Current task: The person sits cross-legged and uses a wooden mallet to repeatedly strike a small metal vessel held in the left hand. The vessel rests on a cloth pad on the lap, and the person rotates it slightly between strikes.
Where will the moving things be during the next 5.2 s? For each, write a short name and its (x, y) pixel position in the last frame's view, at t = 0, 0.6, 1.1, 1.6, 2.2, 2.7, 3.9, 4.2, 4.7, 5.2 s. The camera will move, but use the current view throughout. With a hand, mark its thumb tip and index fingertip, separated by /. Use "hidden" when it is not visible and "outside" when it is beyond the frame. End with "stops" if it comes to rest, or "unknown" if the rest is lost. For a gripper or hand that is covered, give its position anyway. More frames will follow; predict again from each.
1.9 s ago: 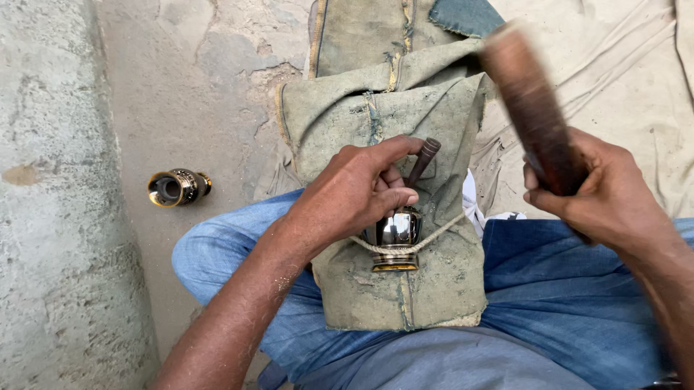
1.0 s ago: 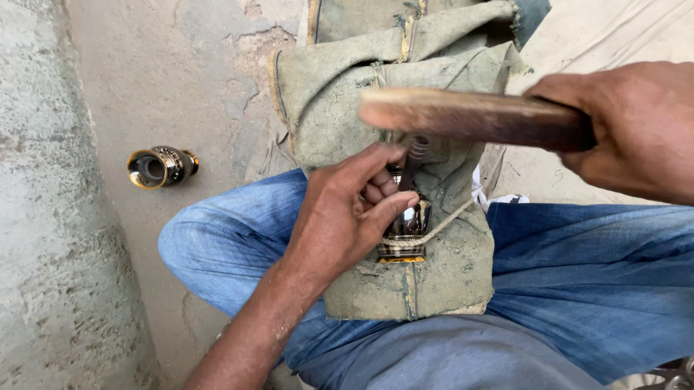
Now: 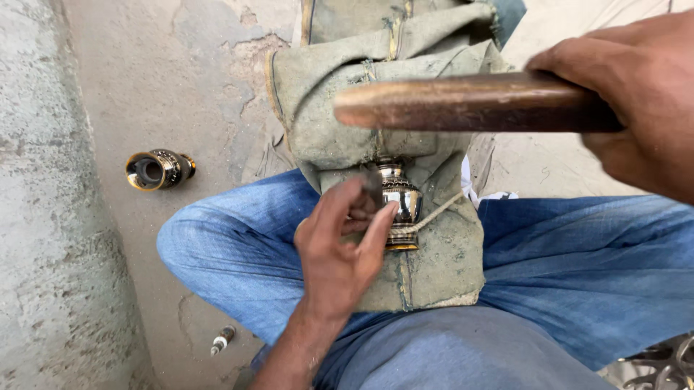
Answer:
dark wooden mallet stick: (488, 104) (444, 178) (452, 194) (567, 81) (507, 122) (534, 149) (596, 182) (568, 182) (546, 205) (587, 248)
dark metal chisel: (374, 193) (362, 233) (367, 232) (377, 160) (411, 160) (435, 167) (434, 159) (446, 170) (452, 181) (458, 201)
left hand: (391, 208)/(369, 177) (367, 250)/(357, 215) (380, 253)/(374, 225) (399, 174)/(377, 161) (421, 185)/(409, 144) (430, 192)/(436, 152) (425, 192)/(441, 142) (428, 199)/(459, 152) (440, 206)/(469, 174) (439, 210)/(475, 188)
right hand: (568, 116)/(544, 69) (429, 234)/(422, 195) (439, 254)/(446, 217) (555, 131)/(540, 76) (547, 140)/(521, 87) (550, 216)/(545, 157) (536, 239)/(555, 203) (518, 255)/(531, 228) (527, 266)/(548, 248) (502, 288)/(523, 276)

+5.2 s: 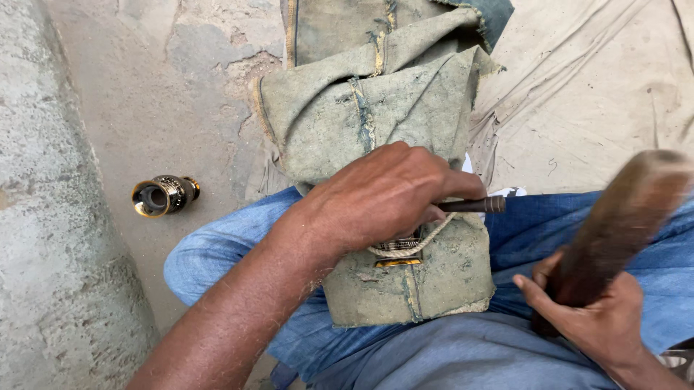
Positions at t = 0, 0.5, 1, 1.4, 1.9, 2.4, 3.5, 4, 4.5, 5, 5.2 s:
dark wooden mallet stick: (602, 241) (608, 149) (546, 107) (510, 43) (555, 123) (619, 211) (506, 23) (574, 18) (585, 147) (626, 202) (572, 201)
dark metal chisel: (461, 206) (428, 163) (403, 158) (385, 162) (424, 157) (459, 195) (384, 159) (385, 161) (430, 166) (443, 199) (438, 207)
left hand: (443, 216)/(478, 192) (424, 195)/(433, 148) (410, 184)/(403, 146) (402, 180)/(380, 154) (426, 189)/(425, 144) (442, 216)/(472, 183) (402, 183)/(384, 150) (401, 186)/(386, 151) (425, 200)/(429, 152) (433, 221)/(458, 183) (426, 225)/(448, 203)
right hand: (516, 287)/(537, 274) (554, 231)/(573, 191) (587, 140)/(571, 94) (569, 95)/(528, 29) (615, 190)/(620, 149) (551, 272)/(580, 259) (570, 88)/(521, 26) (578, 94)/(548, 42) (616, 200)/(601, 137) (601, 230)/(634, 194) (589, 222)/(608, 180)

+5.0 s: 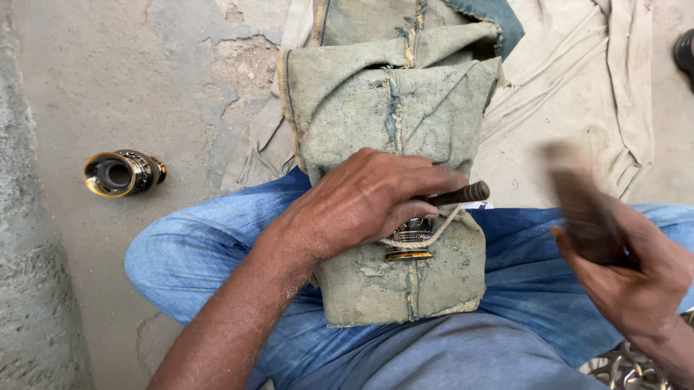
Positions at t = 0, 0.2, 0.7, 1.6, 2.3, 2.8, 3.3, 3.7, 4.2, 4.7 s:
dark wooden mallet stick: (588, 214) (541, 212) (459, 195) (521, 98) (448, 72) (492, 64) (499, 172) (506, 206) (494, 212) (558, 135)
dark metal chisel: (449, 197) (441, 206) (374, 190) (386, 156) (371, 170) (374, 178) (427, 171) (435, 184) (448, 209) (400, 164)
small shiny black and brass vase: (410, 223) (410, 223) (408, 211) (435, 212) stops
left hand: (437, 218)/(464, 183) (429, 222)/(452, 202) (377, 211)/(369, 177) (395, 184)/(382, 141) (392, 189)/(370, 165) (393, 190)/(371, 171) (423, 199)/(426, 157) (427, 208)/(436, 172) (433, 228)/(457, 199) (407, 195)/(397, 150)
right hand: (566, 239)/(595, 208) (553, 232)/(572, 196) (447, 250)/(431, 191) (538, 160)/(544, 90) (528, 117)/(491, 58) (544, 129)/(541, 68) (522, 217)/(517, 163) (499, 253)/(508, 208) (482, 253)/(504, 226) (527, 191)/(530, 131)

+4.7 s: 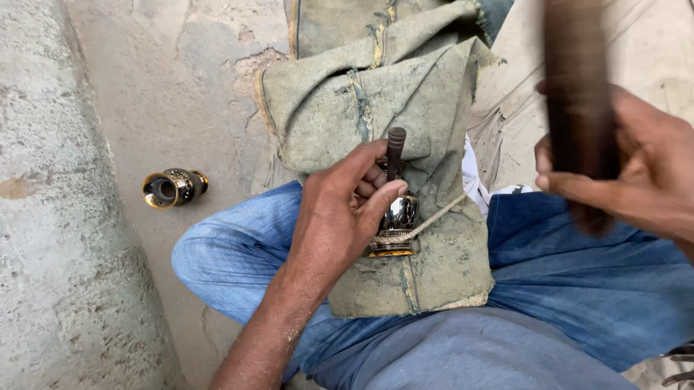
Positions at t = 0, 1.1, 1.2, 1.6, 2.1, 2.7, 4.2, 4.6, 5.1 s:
dark wooden mallet stick: (580, 108) (356, 85) (436, 122) (453, 47) (516, 71) (552, 224) (547, 216) (583, 204) (573, 111)
dark metal chisel: (394, 160) (356, 194) (355, 195) (361, 191) (396, 171) (440, 188) (450, 213) (429, 180) (389, 188)
left hand: (403, 190)/(389, 147) (379, 193)/(355, 197) (379, 193)/(353, 198) (386, 196)/(360, 193) (410, 195)/(389, 158) (434, 216)/(442, 181) (433, 229)/(467, 198) (430, 208)/(437, 166) (404, 205)/(385, 177)
right hand: (547, 175)/(545, 108) (483, 104)/(431, 42) (527, 104)/(467, 56) (492, 145)/(493, 79) (574, 172)/(565, 130) (521, 269)/(542, 246) (488, 275)/(503, 256) (525, 265)/(539, 249) (563, 179)/(573, 111)

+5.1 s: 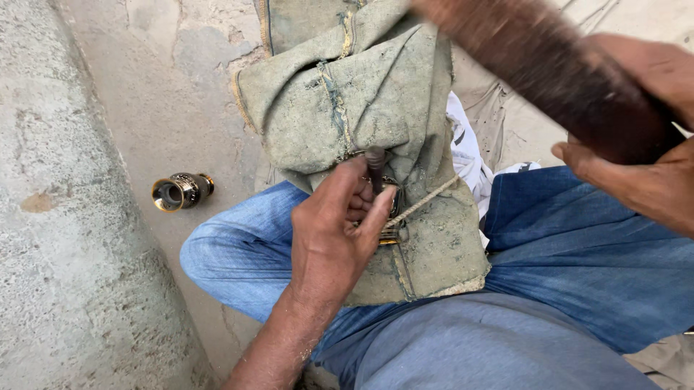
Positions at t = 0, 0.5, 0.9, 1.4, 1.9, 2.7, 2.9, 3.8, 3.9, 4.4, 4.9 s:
dark wooden mallet stick: (564, 81) (566, 161) (468, 169) (463, 171) (448, 181) (629, 97) (655, 109) outside outside (583, 159) (558, 99)
dark metal chisel: (376, 178) (426, 174) (340, 218) (345, 224) (348, 214) (404, 141) (421, 153) (415, 172) (415, 167) (427, 180) (383, 175)
left hand: (392, 193)/(371, 167) (417, 199)/(419, 165) (351, 223)/(343, 205) (379, 235)/(358, 209) (363, 234)/(363, 212) (404, 180)/(404, 125) (413, 188)/(430, 128) (416, 201)/(420, 145) (414, 201)/(417, 152) (419, 210)/(434, 166) (394, 195)/(371, 156)
right hand: (560, 154)/(563, 82) (559, 216)/(562, 171) (470, 227)/(451, 162) (457, 233)/(442, 161) (435, 229)/(435, 188) (564, 207)/(576, 121) (584, 216)/(603, 168) (659, 193)/(680, 138) (612, 200)/(633, 170) (608, 195)/(600, 150) (620, 122)/(609, 76)

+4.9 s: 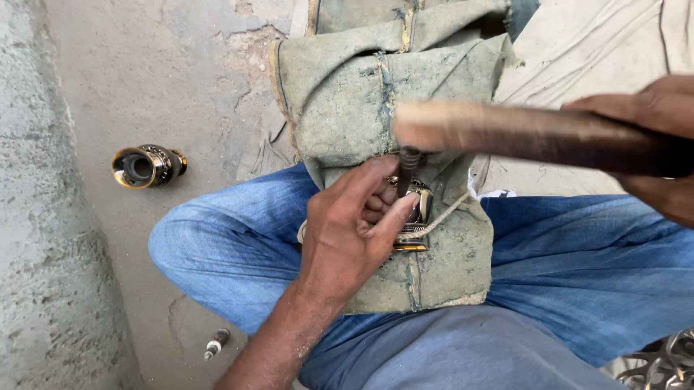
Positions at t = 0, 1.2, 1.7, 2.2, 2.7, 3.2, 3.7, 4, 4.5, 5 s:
dark wooden mallet stick: (548, 135) (594, 159) (515, 193) (494, 217) (497, 217) (511, 196) (588, 182) (565, 227) (608, 173) (614, 117)
dark metal chisel: (404, 180) (445, 182) (384, 219) (396, 226) (397, 226) (385, 196) (445, 176) (452, 185) (445, 183) (379, 179)
left hand: (412, 202)/(396, 159) (441, 211)/(447, 168) (392, 228)/(377, 203) (409, 231)/(394, 213) (408, 232)/(396, 213) (413, 209)/(394, 182) (443, 204)/(457, 156) (438, 214)/(460, 169) (436, 210)/(450, 163) (400, 192)/(381, 165)
right hand: (597, 164)/(593, 123) (563, 217)/(583, 184) (456, 303)/(466, 240) (432, 310)/(448, 243) (450, 284)/(455, 236) (466, 250)/(473, 206) (532, 257)/(549, 227) (519, 278)/(536, 254) (540, 236)/(562, 234) (552, 201)/(554, 163)

